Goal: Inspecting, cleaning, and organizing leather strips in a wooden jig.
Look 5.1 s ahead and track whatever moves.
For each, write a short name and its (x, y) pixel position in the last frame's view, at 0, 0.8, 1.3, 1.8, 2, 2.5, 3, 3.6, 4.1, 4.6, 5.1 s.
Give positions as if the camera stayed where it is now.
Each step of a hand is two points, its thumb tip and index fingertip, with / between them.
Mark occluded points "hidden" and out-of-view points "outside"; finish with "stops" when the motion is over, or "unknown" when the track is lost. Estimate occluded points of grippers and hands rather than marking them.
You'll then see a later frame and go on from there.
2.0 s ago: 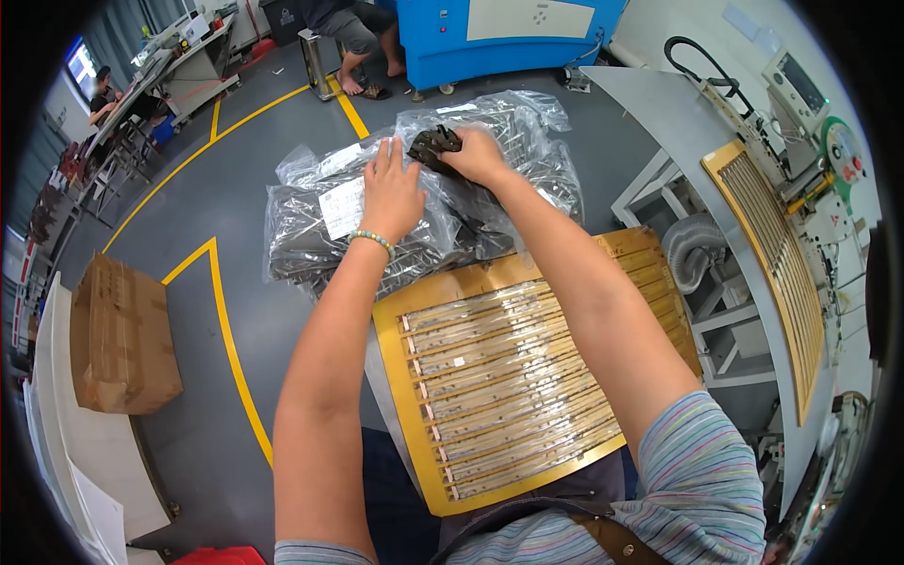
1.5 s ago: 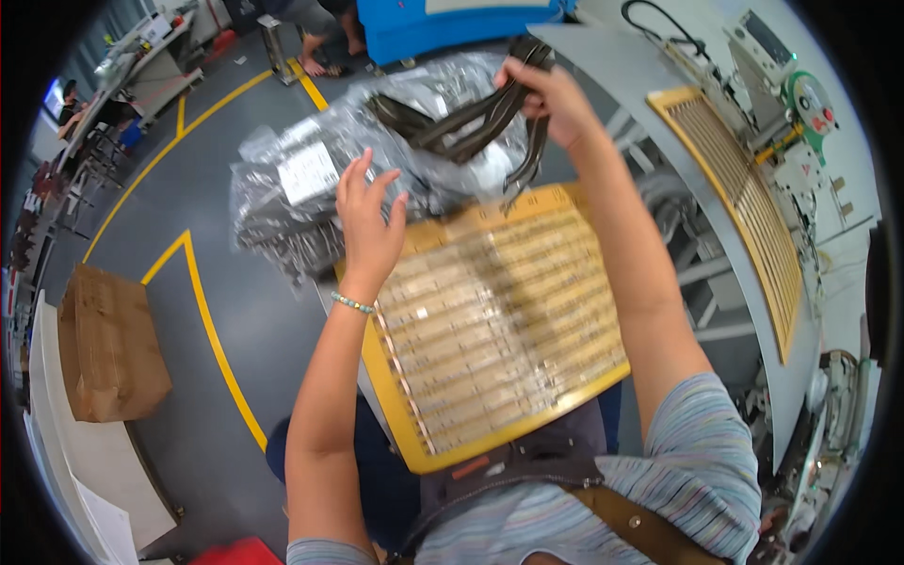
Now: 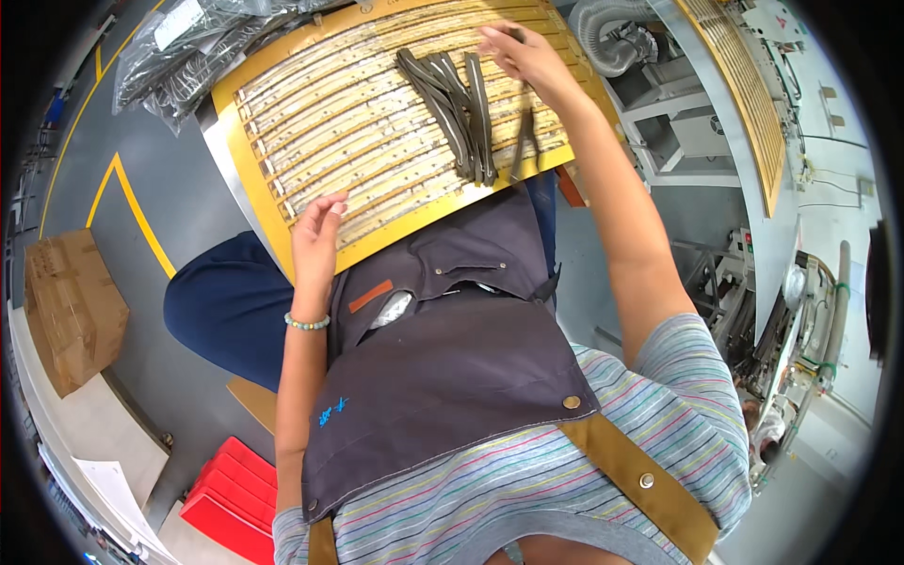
dark olive strip: (525, 116) (442, 173) (355, 244) (331, 270) (339, 239) (339, 218) (342, 217) (357, 213) (372, 207) (356, 212) (366, 205)
left hand: (338, 204)/(346, 198) (346, 222)/(344, 204) (399, 261)/(401, 255) (347, 295)/(349, 291) (320, 277)/(320, 275) (310, 255)/(305, 258) (306, 253)/(301, 261) (310, 248)/(256, 239) (308, 247)/(262, 238) (309, 244)/(261, 234) unknown
right hand: (486, 28)/(472, 33) (486, 161)/(473, 155) (448, 221)/(409, 185) (427, 254)/(417, 256) (436, 219)/(435, 220) (427, 193)/(431, 197) (422, 192)/(428, 196) (417, 193)/(427, 196) (424, 189)/(433, 185) stops

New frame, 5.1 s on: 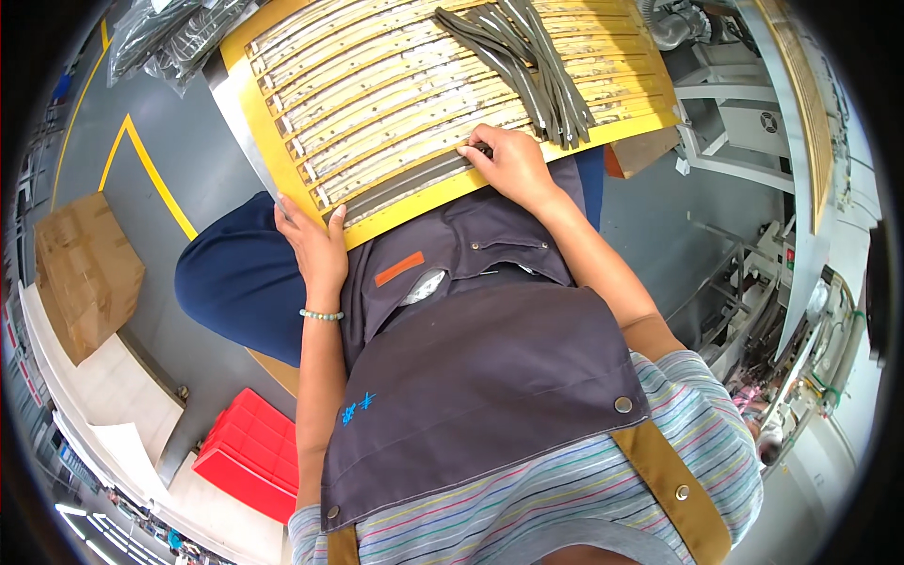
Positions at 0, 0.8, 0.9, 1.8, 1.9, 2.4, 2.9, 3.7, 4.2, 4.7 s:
dark olive strip: hidden hidden hidden hidden (453, 118) (402, 195) (400, 239) (372, 166) stops
right hand: (463, 152)/(475, 150) (567, 119)/(576, 108) (586, 127)/(593, 118) (545, 113)/(542, 105) (486, 157)/(479, 141) (446, 177)/(426, 137) (465, 226)/(429, 227) (457, 139)/(459, 142) (458, 128)/(464, 132) (455, 129)/(462, 131)

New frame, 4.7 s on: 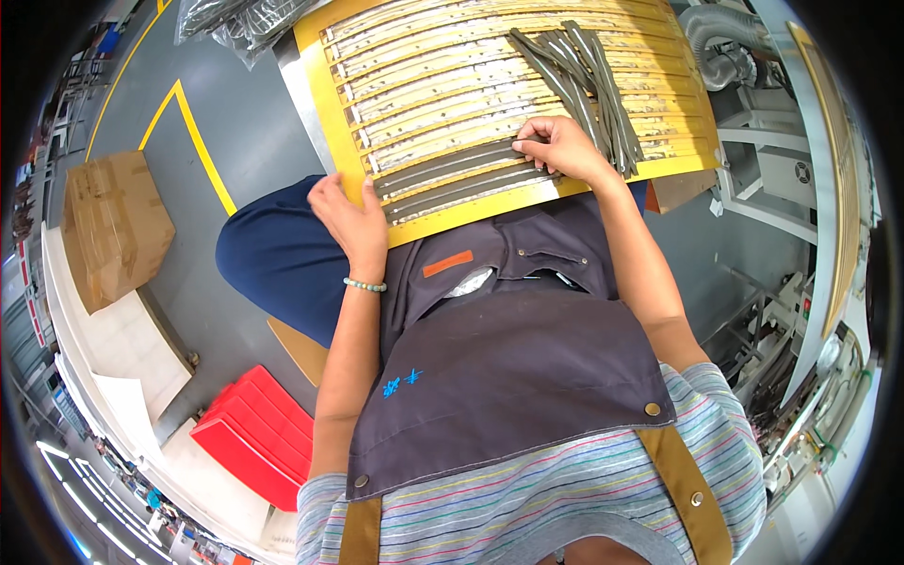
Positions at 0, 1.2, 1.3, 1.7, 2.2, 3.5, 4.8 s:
left hand: (367, 181)/(337, 174) (380, 181)/(321, 177) (381, 181)/(319, 176) (506, 187)/(517, 153) (495, 186)/(508, 155) (499, 217)/(515, 181) (371, 161)/(366, 165)
right hand: (515, 145)/(520, 148) (513, 144)/(522, 142) (512, 143)/(522, 133) (603, 135)/(621, 125) (597, 143)/(608, 136) (636, 108)/(639, 108) (513, 118)/(520, 124)

